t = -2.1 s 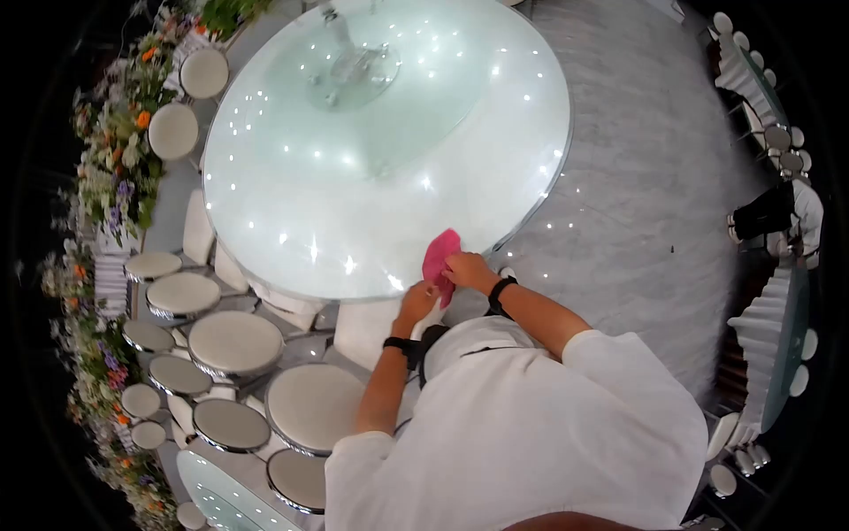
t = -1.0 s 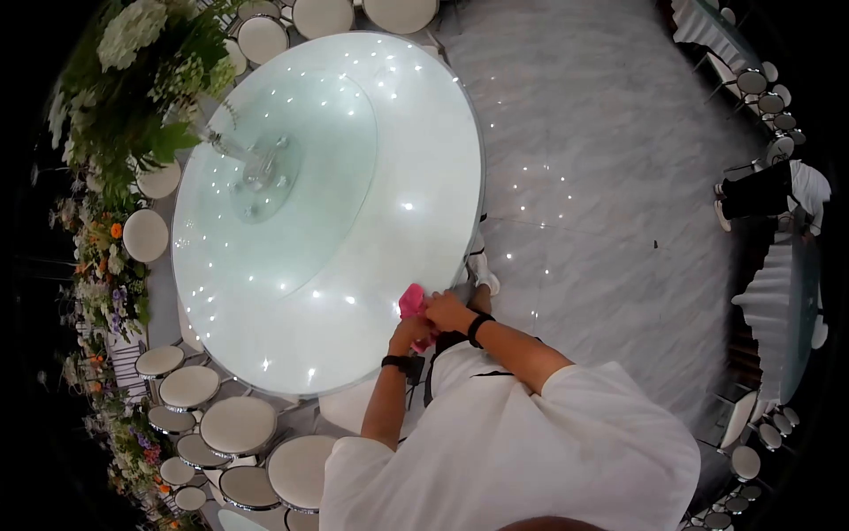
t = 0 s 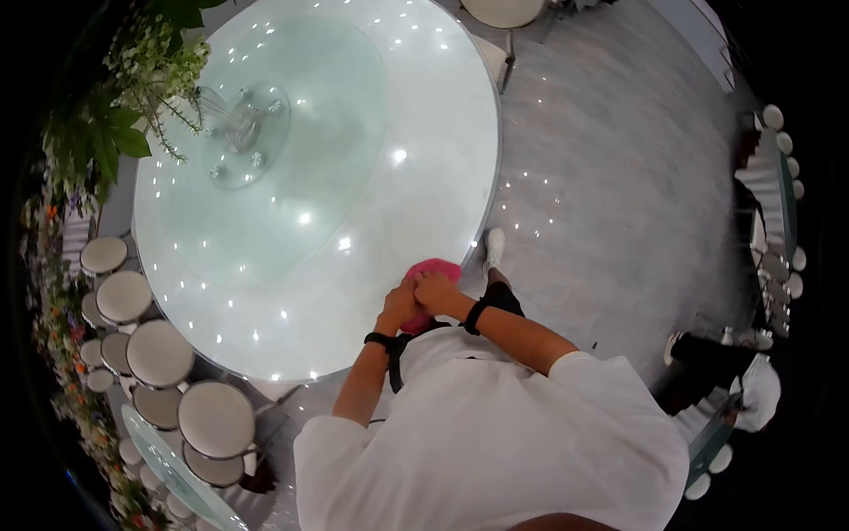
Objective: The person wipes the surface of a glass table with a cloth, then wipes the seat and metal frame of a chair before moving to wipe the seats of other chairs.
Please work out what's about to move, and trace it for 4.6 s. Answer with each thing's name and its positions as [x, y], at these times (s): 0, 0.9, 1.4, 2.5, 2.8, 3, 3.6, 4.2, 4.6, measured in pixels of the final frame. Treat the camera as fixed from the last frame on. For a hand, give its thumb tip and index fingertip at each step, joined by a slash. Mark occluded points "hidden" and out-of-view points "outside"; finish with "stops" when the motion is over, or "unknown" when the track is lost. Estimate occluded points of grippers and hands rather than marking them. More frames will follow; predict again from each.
pink cloth: [430, 277] [480, 181] [476, 140] [464, 100] [456, 98] [452, 83] [388, 22] [430, 99] [432, 90]
left hand: [422, 293]/[414, 278] [478, 190]/[468, 174] [482, 136]/[478, 128] [473, 100]/[469, 105] [474, 92]/[471, 91] [462, 79]/[453, 81] [399, 21]/[377, 14] [458, 104]/[439, 97] [442, 85]/[426, 75]
right hand: [424, 297]/[424, 288] [490, 180]/[482, 171] [485, 147]/[482, 138] [485, 95]/[469, 90] [479, 88]/[477, 94] [465, 66]/[464, 71] [420, 12]/[401, 8] [438, 83]/[430, 90] [423, 82]/[419, 87]

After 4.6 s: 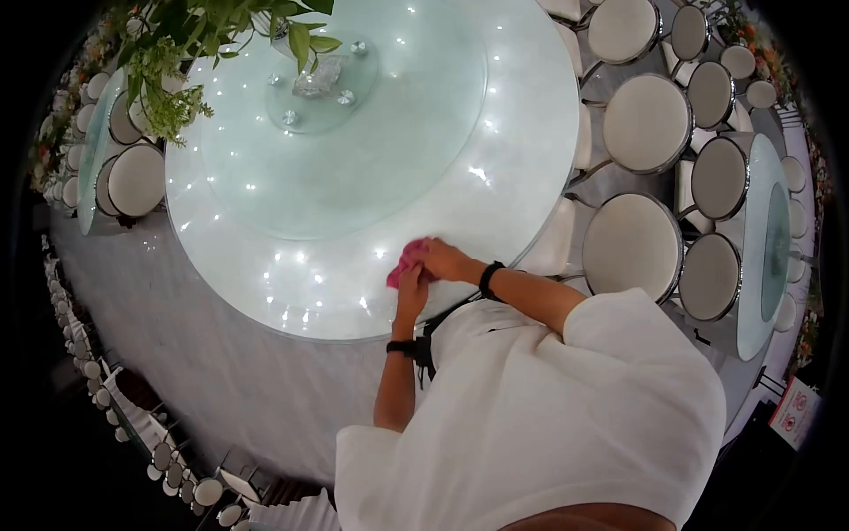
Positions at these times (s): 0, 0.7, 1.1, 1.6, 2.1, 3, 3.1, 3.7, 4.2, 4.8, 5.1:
pink cloth: [411, 260] [419, 173] [453, 128] [410, 208] [528, 145] [475, 244] [511, 243] [636, 304] [656, 319] [645, 258] [612, 256]
left hand: [424, 265]/[428, 246] [374, 218]/[360, 199] [371, 219]/[357, 199] [373, 218]/[360, 199] [372, 219]/[360, 199] [507, 266]/[508, 248] [505, 272]/[505, 256] [629, 301]/[632, 288] [648, 291]/[648, 287] [651, 258]/[643, 236] [623, 250]/[612, 239]
right hand: [415, 248]/[414, 243] [398, 197]/[392, 179] [453, 140]/[437, 123] [402, 231]/[391, 212] [530, 158]/[529, 142] [496, 268]/[492, 254] [522, 265]/[521, 249] [635, 322]/[639, 308] [667, 329]/[681, 316] [680, 259]/[675, 258] [681, 260]/[677, 261]

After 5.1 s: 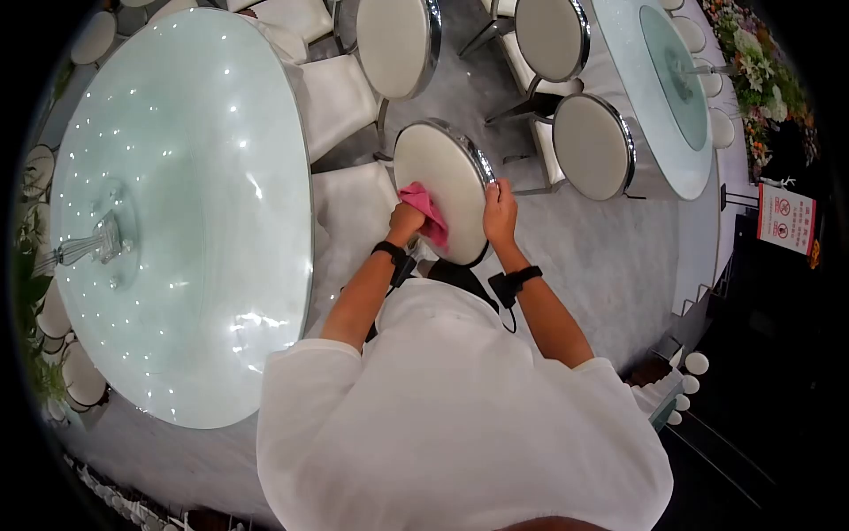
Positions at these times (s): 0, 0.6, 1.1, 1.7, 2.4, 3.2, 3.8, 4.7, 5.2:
pink cloth: [423, 211] [433, 141] [432, 109] [402, 186] [420, 182] [459, 181] [439, 236] [427, 202] [423, 205]
left hand: [430, 199]/[416, 190] [413, 148]/[402, 142] [450, 100]/[456, 99] [410, 171]/[406, 167] [428, 173]/[426, 160] [463, 180]/[455, 159] [434, 242]/[422, 227] [420, 212]/[420, 198] [416, 209]/[414, 204]
right hand: [492, 182]/[492, 183] [489, 187]/[487, 190] [489, 188]/[487, 189] [489, 189]/[496, 177] [489, 188]/[494, 178] [479, 227]/[471, 215] [450, 287]/[443, 252] [409, 251]/[426, 220] [410, 249]/[423, 218]

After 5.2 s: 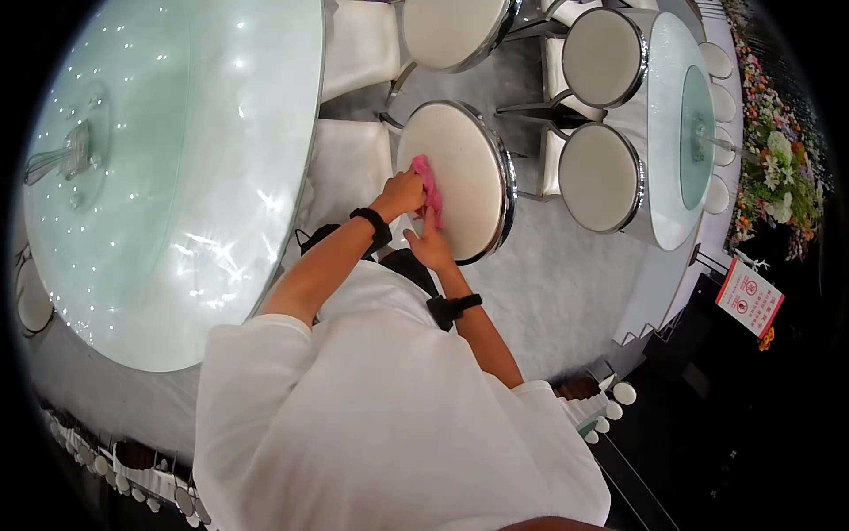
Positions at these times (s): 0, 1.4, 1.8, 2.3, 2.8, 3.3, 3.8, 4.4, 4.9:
pink cloth: [427, 186] [459, 161] [459, 152] [442, 160] [469, 185] [511, 212] [469, 203] [451, 192] [468, 188]
left hand: [419, 188]/[417, 181] [451, 182]/[460, 159] [456, 179]/[475, 163] [447, 185]/[455, 167] [461, 204]/[475, 188] [489, 203]/[498, 197] [456, 214]/[459, 198] [442, 210]/[446, 184] [463, 205]/[471, 178]
right hand: [403, 228]/[423, 200] [443, 194]/[464, 164] [438, 200]/[469, 164] [422, 205]/[447, 171] [446, 225]/[462, 196] [496, 226]/[512, 203] [462, 229]/[478, 198] [426, 214]/[452, 188] [462, 202]/[463, 183]

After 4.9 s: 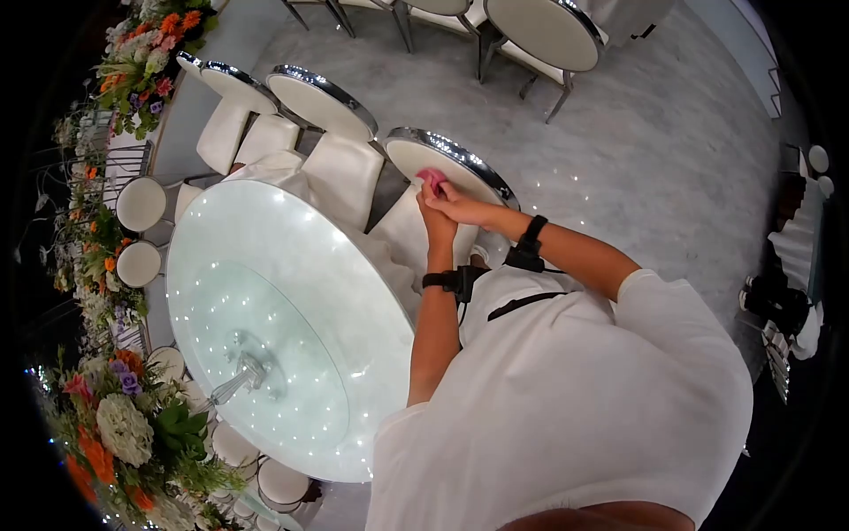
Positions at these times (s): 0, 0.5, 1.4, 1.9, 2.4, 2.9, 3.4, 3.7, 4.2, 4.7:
pink cloth: [432, 179] [437, 172] [452, 203] [463, 217] [457, 187] [441, 186] [429, 170] [432, 189] stops
left hand: [449, 189]/[431, 171] [451, 189]/[438, 169] [450, 198]/[436, 176] [467, 209]/[460, 197] [449, 180]/[456, 186] [439, 175]/[450, 183] [421, 181]/[411, 167] [434, 194]/[427, 177] [428, 195]/[421, 179] [435, 190]/[432, 180]
right hand: [423, 197]/[433, 178] [424, 194]/[438, 180] [449, 209]/[454, 190] [473, 241]/[454, 208] [471, 170]/[462, 162] [437, 176]/[437, 134] [438, 167]/[437, 124] [438, 174]/[430, 133] stops

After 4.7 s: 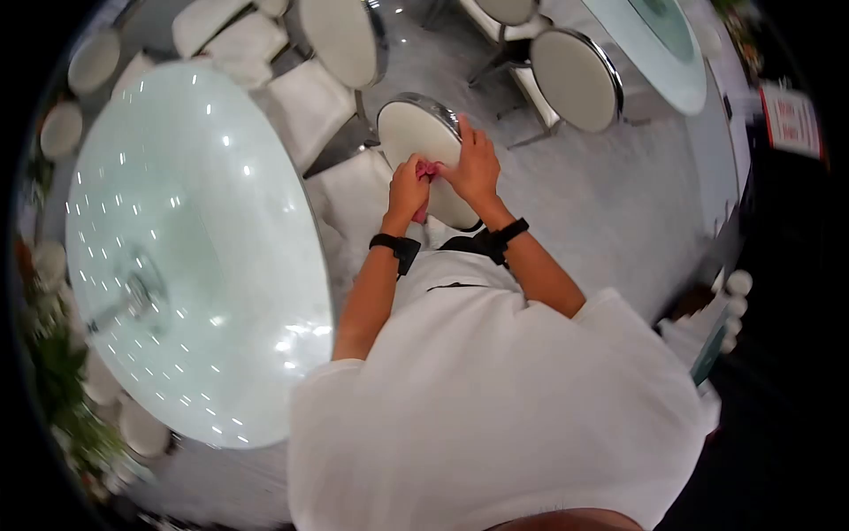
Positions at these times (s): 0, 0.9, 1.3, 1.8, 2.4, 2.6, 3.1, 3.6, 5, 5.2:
pink cloth: [424, 175] [422, 117] [426, 107] [379, 148] [377, 134] [375, 124] [371, 131] [375, 129] [379, 155] [378, 129]
left hand: [426, 174]/[427, 163] [431, 105]/[418, 100] [418, 103]/[413, 98] [373, 140]/[367, 131] [376, 115]/[376, 122] [372, 118]/[369, 126] [370, 126]/[367, 133] [375, 126]/[374, 131] [375, 131]/[379, 137] [375, 122]/[373, 127]
right hand: [440, 161]/[452, 116] [466, 131]/[473, 132] [448, 130]/[462, 135] [456, 134]/[463, 135] [456, 131]/[463, 133] [457, 132]/[464, 134] [457, 133]/[463, 136] [453, 132]/[463, 132] [451, 134]/[463, 138] [452, 136]/[461, 140]

